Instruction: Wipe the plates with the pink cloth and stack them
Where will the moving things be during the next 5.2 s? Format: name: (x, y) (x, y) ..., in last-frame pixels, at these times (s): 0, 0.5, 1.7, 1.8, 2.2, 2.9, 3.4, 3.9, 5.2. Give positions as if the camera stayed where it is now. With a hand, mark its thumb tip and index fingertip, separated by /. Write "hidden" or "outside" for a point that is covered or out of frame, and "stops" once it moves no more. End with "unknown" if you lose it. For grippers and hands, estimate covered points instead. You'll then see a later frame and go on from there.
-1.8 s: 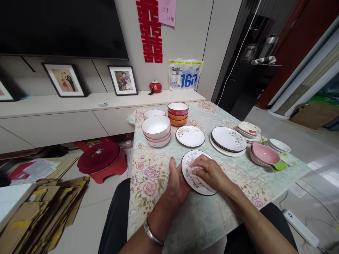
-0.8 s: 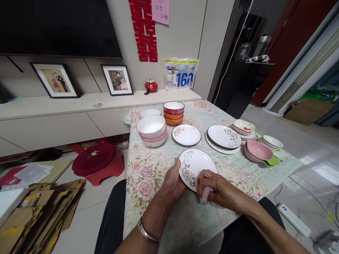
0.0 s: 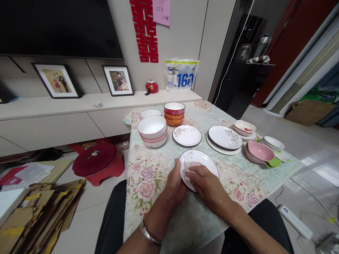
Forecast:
pale pink cloth: (191, 169) (205, 165) (191, 149) (197, 154) (210, 170) (207, 158) (209, 167) (205, 159) (192, 177)
left hand: (180, 159)/(195, 159) (181, 159)/(193, 157) (186, 159)/(189, 156) (186, 159)/(189, 158) (182, 163)/(187, 160) (191, 163)/(193, 159) (186, 163)/(188, 163) (192, 164)/(193, 161) (187, 161)/(190, 162)
right hand: (192, 179)/(184, 176) (206, 166)/(204, 169) (192, 154)/(188, 154) (197, 153)/(195, 152) (212, 167)/(212, 162) (205, 155)/(202, 149) (211, 165)/(210, 158) (207, 157)/(202, 151) (194, 176)/(191, 179)

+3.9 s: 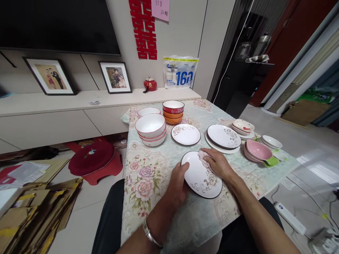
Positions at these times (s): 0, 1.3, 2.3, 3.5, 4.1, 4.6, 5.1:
white floral plate with dark rim: (201, 174) (198, 172) (199, 172) (200, 172) (199, 173) (196, 168) (195, 168)
pale pink cloth: (204, 157) (191, 176) (200, 162) (184, 168) (206, 176) (213, 194) (204, 172)
left hand: (191, 163)/(192, 159) (186, 160)/(189, 161) (185, 159)/(189, 159) (178, 156)/(190, 154) (189, 165)/(184, 153) (186, 163)/(180, 151) (185, 161)/(179, 151)
right hand: (205, 156)/(200, 150) (193, 174)/(190, 178) (200, 157)/(201, 160) (183, 165)/(178, 163) (208, 163)/(208, 163) (207, 182)/(200, 182) (207, 172)/(204, 172)

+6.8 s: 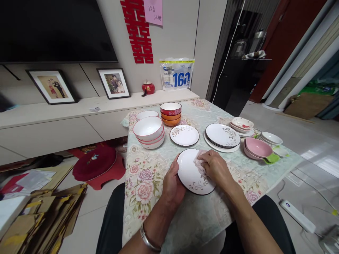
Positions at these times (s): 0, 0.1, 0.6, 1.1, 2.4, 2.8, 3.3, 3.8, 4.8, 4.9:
white floral plate with dark rim: (197, 171) (197, 172) (198, 172) (198, 173) (198, 173) (197, 171) (194, 168) (202, 159) (201, 175) (201, 175)
pale pink cloth: (201, 157) (201, 155) (198, 158) (198, 162) (193, 159) (200, 188) (188, 175) (220, 162) (202, 155) (202, 156)
left hand: (179, 160)/(182, 152) (180, 160)/(183, 152) (181, 161)/(184, 153) (181, 161)/(185, 153) (182, 161)/(185, 153) (180, 161)/(182, 153) (176, 159)/(179, 153) (180, 160)/(182, 155) (197, 172)/(195, 160) (198, 175)/(195, 160)
right hand: (205, 163)/(196, 161) (201, 160)/(194, 154) (201, 161)/(195, 159) (201, 163)/(195, 159) (196, 165)/(190, 156) (200, 186)/(191, 184) (198, 183)/(183, 177) (209, 166)/(208, 156) (205, 156)/(203, 149) (204, 154)/(201, 151)

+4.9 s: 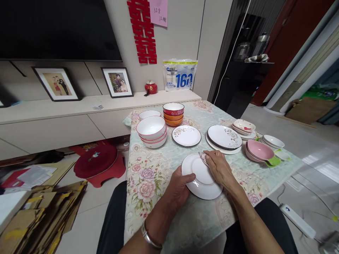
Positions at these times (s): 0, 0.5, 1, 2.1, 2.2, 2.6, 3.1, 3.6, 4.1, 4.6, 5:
pale pink cloth: (204, 157) (176, 170) (186, 157) (193, 177) (196, 167) (201, 170) (199, 159) (185, 169) (207, 166) (188, 163) (185, 173)
left hand: (200, 175)/(196, 161) (199, 177)/(195, 168) (198, 177)/(195, 163) (185, 162)/(197, 158) (186, 164)/(195, 158) (183, 163)/(194, 158) (185, 164)/(191, 158) (187, 164)/(191, 160) (186, 165)/(190, 161) (181, 161)/(192, 157) (185, 164)/(195, 163)
right hand: (206, 155)/(202, 152) (179, 168)/(177, 170) (189, 155)/(188, 160) (198, 184)/(190, 177) (200, 172)/(193, 164) (201, 175)/(197, 169) (201, 162)/(197, 154) (187, 168)/(181, 162) (208, 168)/(206, 158) (188, 171)/(186, 160) (190, 188)/(180, 177)

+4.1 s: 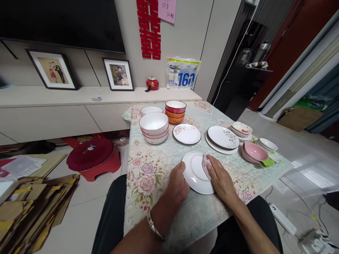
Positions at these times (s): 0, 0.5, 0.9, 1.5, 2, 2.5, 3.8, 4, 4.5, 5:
pale pink cloth: (207, 164) (188, 160) (186, 170) (205, 163) (207, 166) (200, 151) (197, 155) (207, 167) (203, 157) (191, 169)
left hand: (186, 161)/(190, 158) (182, 158)/(193, 155) (185, 161)/(195, 161) (187, 162)/(193, 157) (190, 163)/(192, 158) (191, 163)/(192, 158) (191, 163)/(192, 160) (191, 163)/(191, 160) (193, 163)/(192, 161) (193, 163)/(192, 161)
right hand: (207, 165)/(205, 156) (188, 168)/(186, 157) (190, 184)/(181, 173) (207, 166)/(204, 155) (208, 173)/(209, 162) (202, 152)/(198, 150) (200, 156)/(195, 151) (208, 169)/(206, 159) (205, 158)/(202, 153) (195, 172)/(187, 163)

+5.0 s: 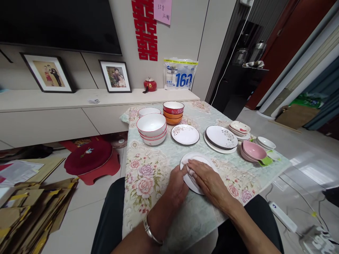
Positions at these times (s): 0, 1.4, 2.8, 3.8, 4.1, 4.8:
pale pink cloth: (190, 170) (198, 157) (187, 181) (190, 164) (199, 156) (188, 157)
left hand: (192, 164)/(191, 161) (191, 164)/(191, 161) (183, 160)/(194, 158) stops
right hand: (193, 172)/(185, 164) (200, 159)/(197, 153) (192, 186)/(184, 178) (191, 161)/(188, 160) (200, 153)/(199, 154) (191, 153)/(189, 157)

